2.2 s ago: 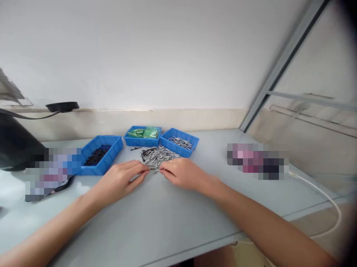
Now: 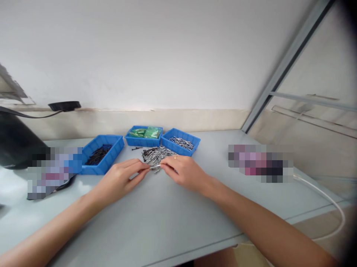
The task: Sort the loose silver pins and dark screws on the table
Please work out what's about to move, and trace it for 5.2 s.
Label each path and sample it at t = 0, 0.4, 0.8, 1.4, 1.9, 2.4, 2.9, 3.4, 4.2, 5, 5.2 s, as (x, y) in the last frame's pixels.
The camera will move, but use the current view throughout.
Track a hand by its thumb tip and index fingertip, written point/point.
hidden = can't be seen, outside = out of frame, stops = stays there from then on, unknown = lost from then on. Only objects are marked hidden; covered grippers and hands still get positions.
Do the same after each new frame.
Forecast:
silver pin: (156, 167) (155, 175) (155, 168) (153, 170) hidden hidden hidden hidden hidden hidden hidden
left hand: (146, 171)/(149, 171) (149, 179)/(154, 178) (148, 173)/(150, 174) (147, 175)/(149, 176) (146, 175)/(150, 170) (145, 173)/(146, 173) (147, 173)/(148, 174) (149, 177)/(153, 177) (149, 177)/(151, 179) stops
right hand: (162, 167)/(159, 168) (158, 181)/(159, 184) (161, 169)/(159, 169) (158, 180)/(153, 179) (176, 151)/(173, 143) (165, 175)/(162, 174) (163, 174)/(159, 169) (160, 179)/(160, 180) (161, 176)/(161, 178) stops

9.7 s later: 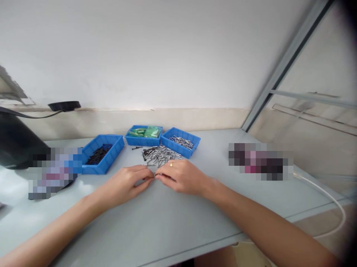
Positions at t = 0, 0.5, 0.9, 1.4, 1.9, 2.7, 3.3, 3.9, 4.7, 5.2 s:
left hand: (151, 178)/(151, 183) (148, 174)/(151, 174) (149, 176)/(152, 177) (149, 175)/(151, 177) stops
right hand: (158, 177)/(156, 177) (162, 175)/(161, 177) (161, 177)/(161, 179) (161, 177)/(160, 178) (162, 177)/(161, 178) (162, 174)/(162, 176) (162, 174)/(163, 176) (162, 173)/(162, 176) (161, 174)/(161, 176) (161, 171)/(159, 173)

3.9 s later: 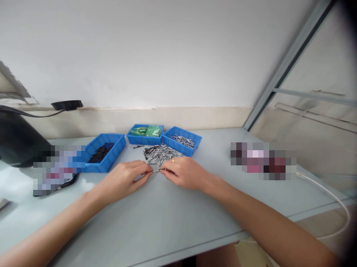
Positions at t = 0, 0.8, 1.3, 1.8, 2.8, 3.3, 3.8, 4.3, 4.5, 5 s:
left hand: (150, 174)/(151, 176) (150, 173)/(152, 174) (149, 172)/(151, 174) (149, 171)/(151, 173) (146, 170)/(149, 169) (144, 168)/(146, 168) (150, 172)/(152, 172) stops
right hand: (163, 171)/(163, 174) (162, 173)/(162, 175) (162, 170)/(161, 172) (162, 178)/(158, 177) (166, 168)/(161, 166) (167, 172)/(164, 173) (164, 173)/(160, 170) (163, 171)/(163, 174) (163, 170)/(165, 175) (164, 172)/(165, 176)

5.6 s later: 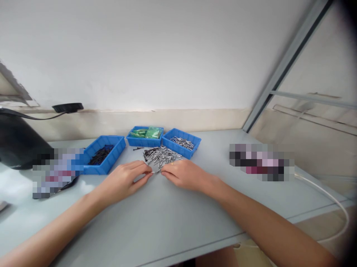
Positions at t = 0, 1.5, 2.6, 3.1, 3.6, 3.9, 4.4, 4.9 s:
silver pin: (156, 173) (156, 172) (155, 173) (151, 165) (153, 169) (151, 169) (151, 166) (153, 165)
left hand: (150, 175)/(151, 175) (150, 175)/(150, 176) (150, 176)/(151, 178) (148, 168)/(152, 167) (150, 170)/(151, 170) (150, 171)/(151, 171) (149, 169)/(149, 171) (149, 170)/(151, 168)
right hand: (164, 174)/(165, 179) (164, 173)/(165, 178) (160, 172)/(157, 173) (150, 172)/(153, 175) (155, 172)/(152, 171) (156, 171)/(153, 172) (156, 172)/(149, 165) (158, 167)/(158, 168)

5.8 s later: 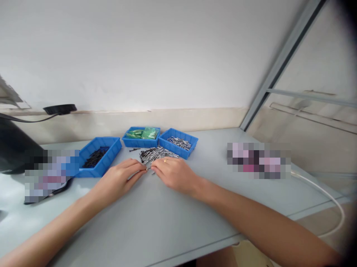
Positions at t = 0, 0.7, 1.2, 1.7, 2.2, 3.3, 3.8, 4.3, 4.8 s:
left hand: (144, 172)/(146, 173) (143, 169)/(146, 169) (142, 165)/(143, 167) (147, 177)/(153, 167) (147, 178)/(152, 177) (151, 180)/(148, 182) (147, 174)/(146, 175) (145, 173)/(145, 173) (144, 172)/(145, 171)
right hand: (153, 168)/(154, 170) (155, 170)/(158, 173) (153, 174)/(151, 174) (172, 150)/(172, 143) (161, 173)/(158, 173) (156, 178)/(155, 180) (159, 172)/(159, 172) (154, 170)/(155, 171) (155, 167)/(157, 168)

